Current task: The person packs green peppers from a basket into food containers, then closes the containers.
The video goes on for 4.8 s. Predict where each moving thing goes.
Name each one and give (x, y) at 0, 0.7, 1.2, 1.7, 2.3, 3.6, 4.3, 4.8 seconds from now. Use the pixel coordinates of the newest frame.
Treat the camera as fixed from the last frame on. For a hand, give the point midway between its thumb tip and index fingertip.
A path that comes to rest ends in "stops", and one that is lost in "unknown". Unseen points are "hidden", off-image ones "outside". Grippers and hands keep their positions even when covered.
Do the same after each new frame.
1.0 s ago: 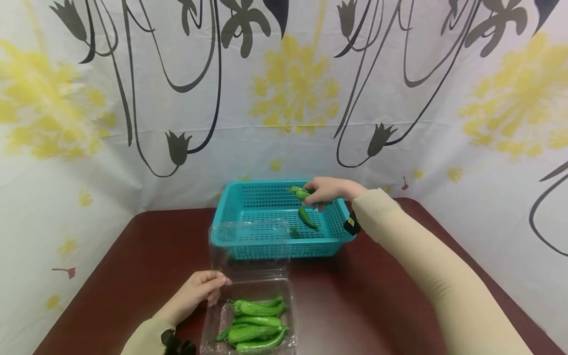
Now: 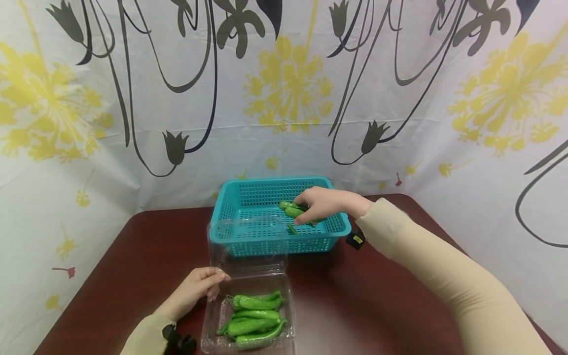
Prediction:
bunch of green peppers: (294, 210) (271, 235) (248, 279) (239, 314) (236, 319) (240, 316) (251, 320) (251, 320)
right hand: (306, 217) (285, 244) (262, 289) (251, 326) (245, 331) (250, 319) (290, 206) (295, 188)

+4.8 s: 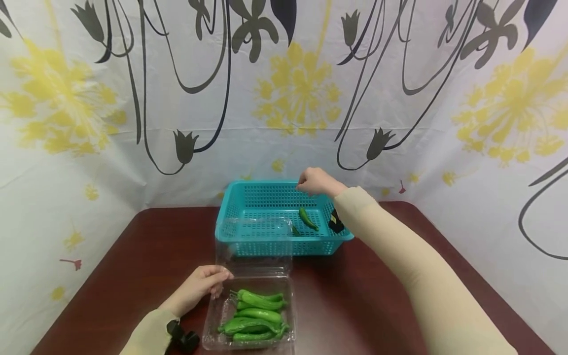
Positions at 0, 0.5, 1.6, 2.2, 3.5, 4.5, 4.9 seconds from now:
green pepper: (307, 219) (307, 219) (307, 219) (307, 218) (311, 209) (312, 199) (306, 199)
right hand: (302, 190) (307, 197) (306, 209) (307, 212) (312, 207) (314, 198) (307, 198)

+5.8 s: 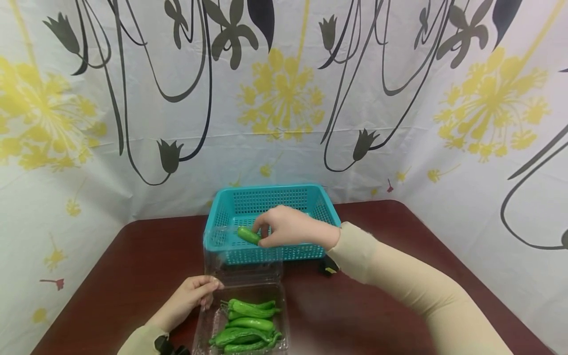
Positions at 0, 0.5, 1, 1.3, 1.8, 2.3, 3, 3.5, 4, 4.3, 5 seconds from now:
green pepper: (255, 238) (240, 277) (242, 292) (243, 294) (245, 296) (244, 297) (245, 297) (245, 297) (251, 297) stops
right hand: (260, 241) (250, 279) (256, 295) (260, 296) (261, 296) (259, 296) (262, 293) (264, 294) (274, 264) (287, 239) (296, 222)

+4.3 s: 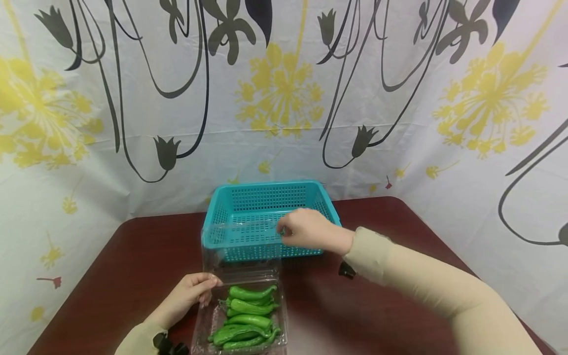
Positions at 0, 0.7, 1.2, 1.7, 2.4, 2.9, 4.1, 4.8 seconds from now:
green pepper: (284, 234) (284, 234) (284, 234) (284, 234) (284, 233) (285, 233) (297, 207) (292, 212)
right hand: (286, 236) (295, 219) (299, 227) (296, 236) (299, 237) (298, 236) (307, 205) (301, 213)

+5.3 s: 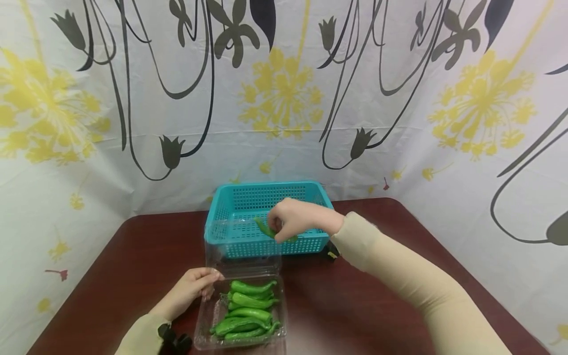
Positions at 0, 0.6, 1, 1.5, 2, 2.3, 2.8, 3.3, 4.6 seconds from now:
green pepper: (272, 232) (238, 290) (239, 297) (242, 296) (247, 294) (286, 277) stops
clear plastic clamshell container: (241, 298) (241, 298) (241, 298) (241, 298) (241, 298) (241, 294) (248, 291) (271, 285) (276, 287)
left hand: (228, 277) (227, 277) (226, 277) (227, 276) (227, 276) (226, 276) (232, 273) (251, 268) (245, 260)
right hand: (282, 236) (256, 293) (257, 299) (258, 300) (259, 297) (270, 281) (303, 264) (312, 264) (318, 271)

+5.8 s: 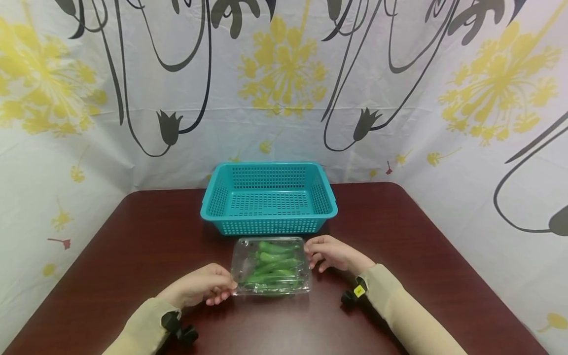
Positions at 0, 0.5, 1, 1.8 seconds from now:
right hand: (310, 252) (314, 266) (316, 290) (318, 294)

